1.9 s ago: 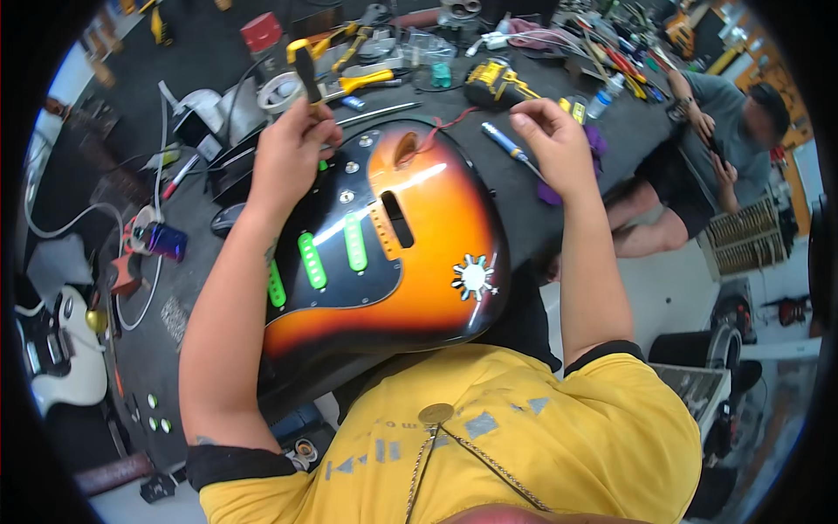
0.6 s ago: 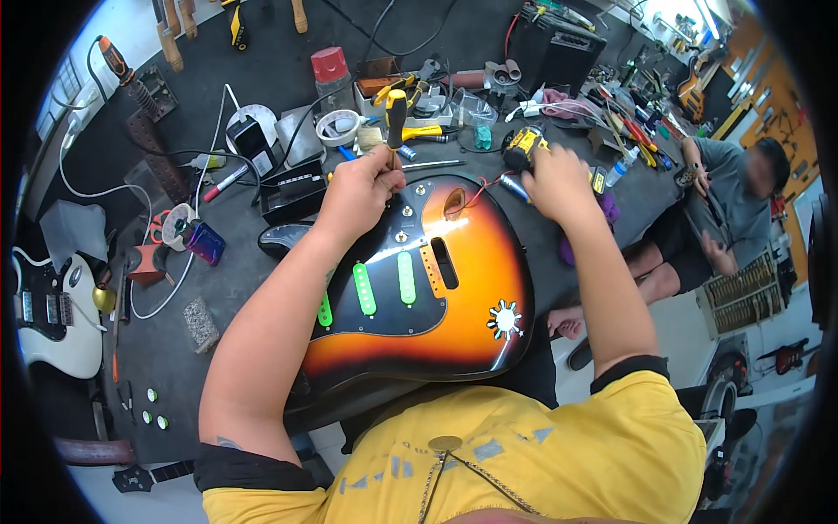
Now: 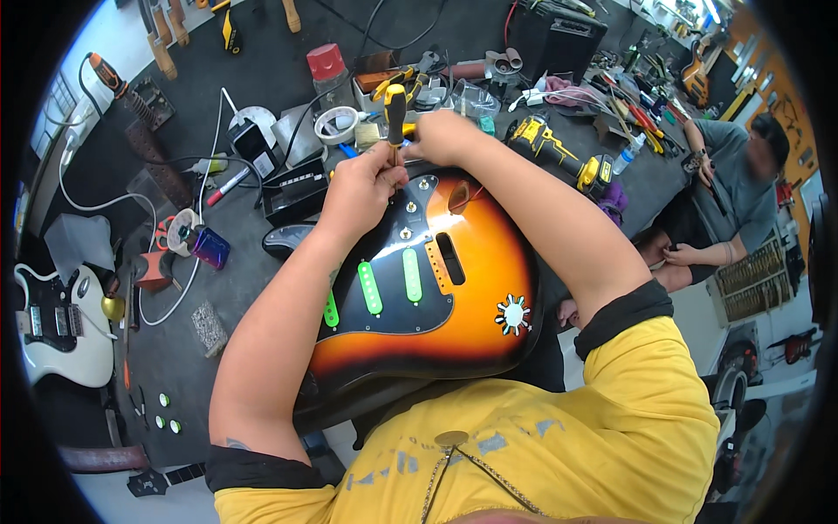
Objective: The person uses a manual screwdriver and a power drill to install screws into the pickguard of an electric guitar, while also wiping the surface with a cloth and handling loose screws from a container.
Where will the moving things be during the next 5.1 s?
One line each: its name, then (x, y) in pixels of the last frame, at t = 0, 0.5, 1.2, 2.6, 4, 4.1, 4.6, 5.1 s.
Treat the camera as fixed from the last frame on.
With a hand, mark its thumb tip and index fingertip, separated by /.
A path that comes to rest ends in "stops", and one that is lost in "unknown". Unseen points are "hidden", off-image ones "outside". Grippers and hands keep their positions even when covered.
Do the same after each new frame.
small yellow and black screwdriver: (395, 126) (394, 126) (404, 123) (401, 123) (394, 124) (394, 127) (356, 92) (149, 282)
large yellow-handled pliers: (403, 81) (386, 73) hidden (460, 73) (492, 68) (501, 71) (550, 189) (546, 199)
left hand: (399, 171)/(396, 170) (398, 173)/(395, 172) (404, 172)/(401, 168) (403, 170)/(396, 173) (398, 171)/(395, 172) (398, 171)/(395, 172) (377, 143)/(380, 145) (165, 328)/(166, 334)
right hand: (408, 155)/(429, 143) (389, 83)/(401, 114) (401, 86)/(408, 97) (502, 125)/(511, 101) (499, 117)/(501, 95) (513, 113)/(514, 92) (556, 207)/(569, 194) (468, 210)/(472, 197)

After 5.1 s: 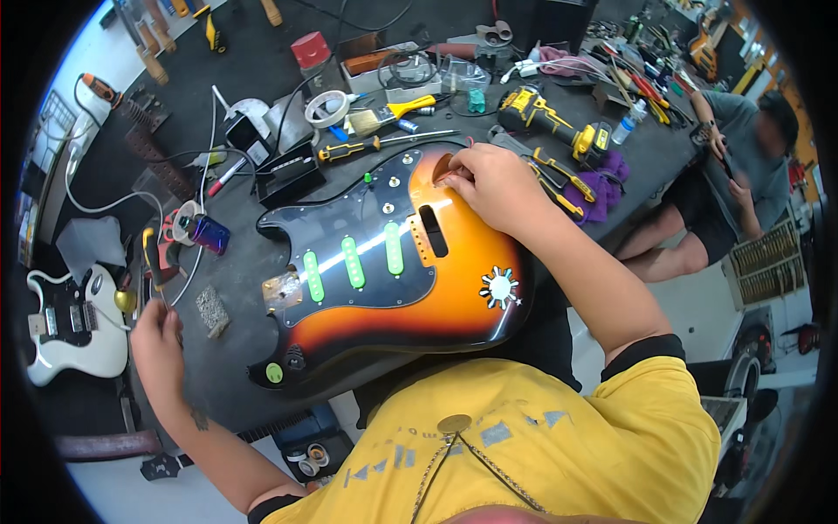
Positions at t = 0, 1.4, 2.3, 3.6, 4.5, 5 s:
small yellow and black screwdriver: (155, 269) (195, 328) stops
yellow and black cordless drill: (543, 118) (543, 118) (543, 118) (543, 118) (544, 76) (379, 24)
left hand: (171, 311)/(172, 316) (202, 364)/(198, 365) (326, 286)/(326, 264) (325, 242)/(326, 223) (370, 156)/(374, 147) (434, 40)/outside
right hand: (456, 183)/(461, 170) (458, 165)/(461, 150) (395, 160)/(390, 152) (421, 106)/(430, 99) (558, 98)/(571, 79) (432, 40)/(421, 28)

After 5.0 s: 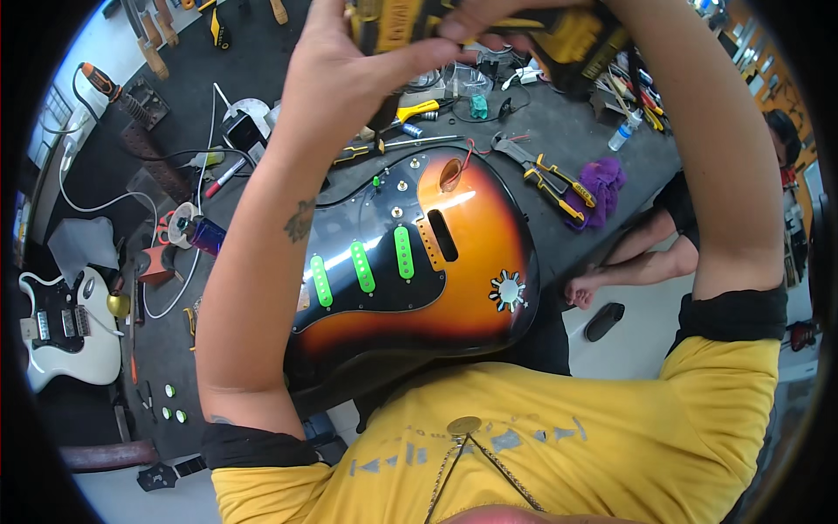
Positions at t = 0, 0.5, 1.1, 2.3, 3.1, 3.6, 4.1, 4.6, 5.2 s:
yellow and black cordless drill: (439, 29) (356, 46) (610, 219) (525, 407) (454, 383) (447, 382) (432, 372) (457, 365) (203, 361)
dark screwdriver bit: (376, 139) (367, 164) (560, 17) (717, 319) (695, 219) (676, 219) (673, 234) (518, 132) (383, 85)
left hand: (456, 48)/outside (378, 56)/(362, 32) (579, 278)/(559, 86) (548, 409)/(565, 393) (501, 414)/(516, 340) (494, 415)/(509, 340) (481, 413)/(491, 338) (502, 415)/(517, 351) (258, 405)/(217, 295)
right hand: (452, 48)/(436, 35) (408, 60)/(405, 11) (600, 234)/(583, 193) (689, 318)/(666, 337) (712, 181)/(709, 205) (701, 185)/(674, 141) (678, 233)/(599, 207) (681, 225)/(635, 273) (392, 94)/(382, 84)

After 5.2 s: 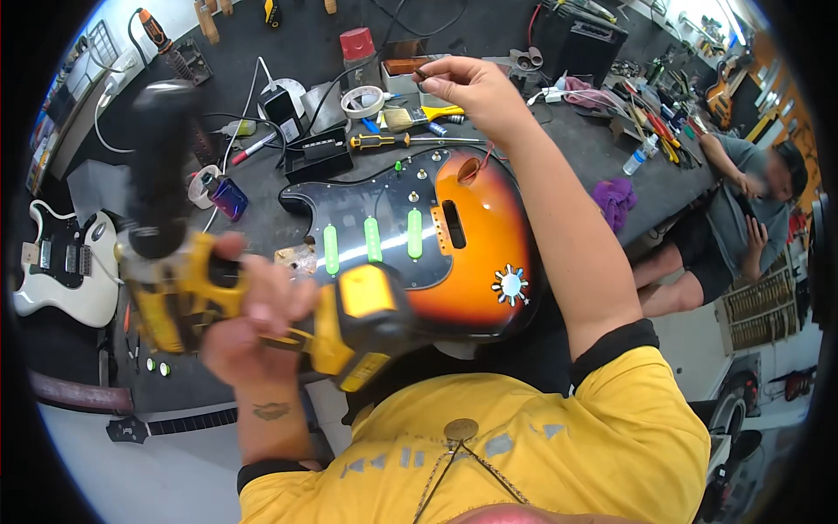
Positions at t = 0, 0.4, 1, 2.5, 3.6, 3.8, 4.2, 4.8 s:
yellow and black cordless drill: (203, 288) (151, 327) (170, 324) (184, 302) (194, 297) stops
dark screwdriver bit: (420, 79) (410, 132) (409, 141) (418, 138) (414, 152) stops
left hand: (247, 340)/(235, 224) (132, 359)/(94, 290) (124, 339)/(107, 288) (148, 315)/(126, 252) (152, 306)/(133, 242) (154, 304)/(135, 240) (157, 305)/(139, 243) (162, 299)/(144, 236)
right hand: (428, 87)/(420, 78) (411, 132)/(406, 133) (409, 143)/(407, 143) (420, 137)/(418, 134) (428, 148)/(416, 144) (428, 151)/(414, 146) (410, 151)/(405, 142) (410, 153)/(411, 146)

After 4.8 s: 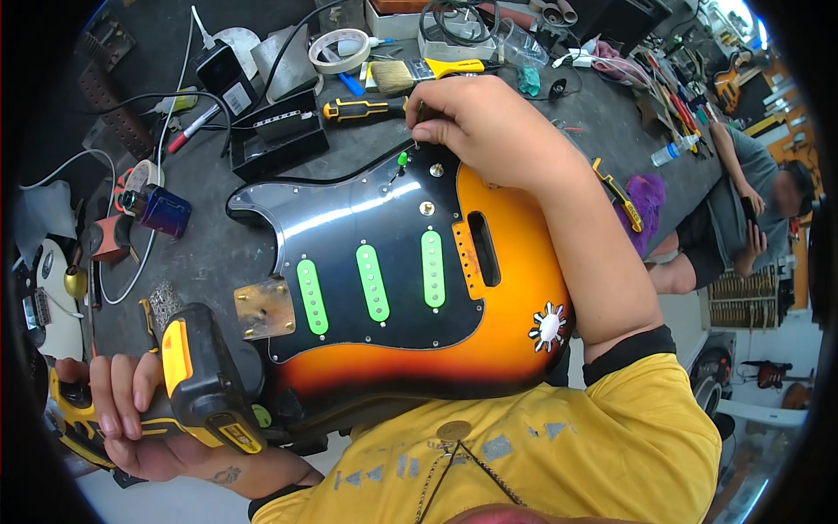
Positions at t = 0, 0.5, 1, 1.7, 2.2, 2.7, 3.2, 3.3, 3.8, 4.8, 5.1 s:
yellow and black cordless drill: (155, 403) (143, 395) (101, 387) (94, 419) (102, 408) (100, 397) (103, 380) (104, 385) (147, 512) outside outside
dark screwdriver bit: (416, 123) (460, 87) hidden hidden hidden hidden (440, 112) (446, 112) hidden hidden hidden
left hand: (122, 440)/(67, 344) (129, 427)/(73, 326) (128, 411)/(80, 304) (127, 407)/(82, 345) (136, 409)/(89, 342) (134, 398)/(92, 329) (134, 388)/(96, 324) (133, 385)/(95, 321) outside/(135, 466) outside/(382, 492) outside/(383, 435)
right hand: (418, 132)/(419, 119) (461, 85)/(452, 84) (386, 133)/(375, 127) (432, 140)/(430, 134) (426, 145)/(421, 134) (428, 147)/(419, 135) (441, 126)/(426, 114) (469, 90)/(447, 86) unknown

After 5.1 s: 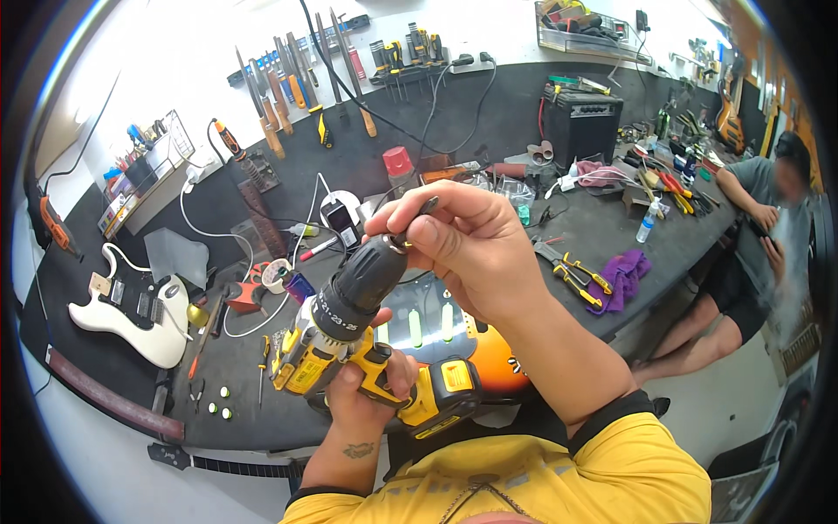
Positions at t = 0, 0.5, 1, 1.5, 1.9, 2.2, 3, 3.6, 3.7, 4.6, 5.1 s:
yellow and black cordless drill: (340, 348) (353, 358) (378, 379) (393, 359) (392, 357) (412, 359) (420, 365) stops
dark screwdriver bit: (419, 219) (430, 217) (464, 210) (480, 224) (491, 233) (501, 242) (481, 251) (488, 246) (491, 247) (497, 241) (495, 242)
left hand: (349, 371)/(390, 313) (397, 386)/(404, 332) (434, 386)/(430, 352) (449, 373)/(443, 337) (440, 375)/(449, 332) (411, 385)/(448, 355) (414, 400)/(443, 375) (416, 396)/(450, 364) (415, 396)/(451, 368) (399, 378)/(449, 364) (408, 383)/(451, 369)
right hand: (415, 222)/(391, 220) (436, 215)/(401, 211) (416, 192)/(424, 261) (442, 174)/(458, 225) (474, 187)/(460, 231) (413, 286)/(415, 273) (405, 265)/(406, 281) (470, 247)/(432, 287) (466, 251)/(435, 295) (487, 235)/(435, 285) (472, 241)/(431, 290)

